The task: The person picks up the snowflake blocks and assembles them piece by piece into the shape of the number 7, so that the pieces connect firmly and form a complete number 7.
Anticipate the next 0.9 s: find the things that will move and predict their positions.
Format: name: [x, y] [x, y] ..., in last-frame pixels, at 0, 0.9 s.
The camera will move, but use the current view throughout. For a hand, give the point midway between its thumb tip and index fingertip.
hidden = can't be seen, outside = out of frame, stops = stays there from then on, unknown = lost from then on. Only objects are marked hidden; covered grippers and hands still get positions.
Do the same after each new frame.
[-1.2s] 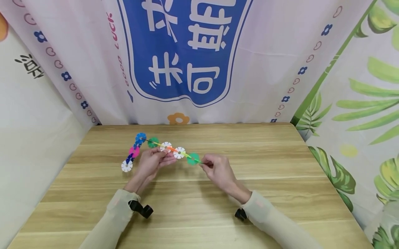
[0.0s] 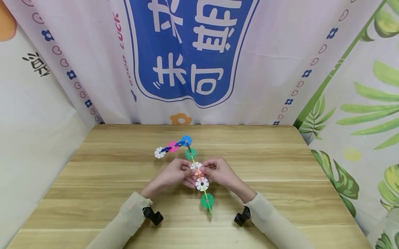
colorful snowflake block number 7: [196, 167] [208, 166]
left hand: [191, 173] [170, 145]
right hand: [195, 171] [207, 169]

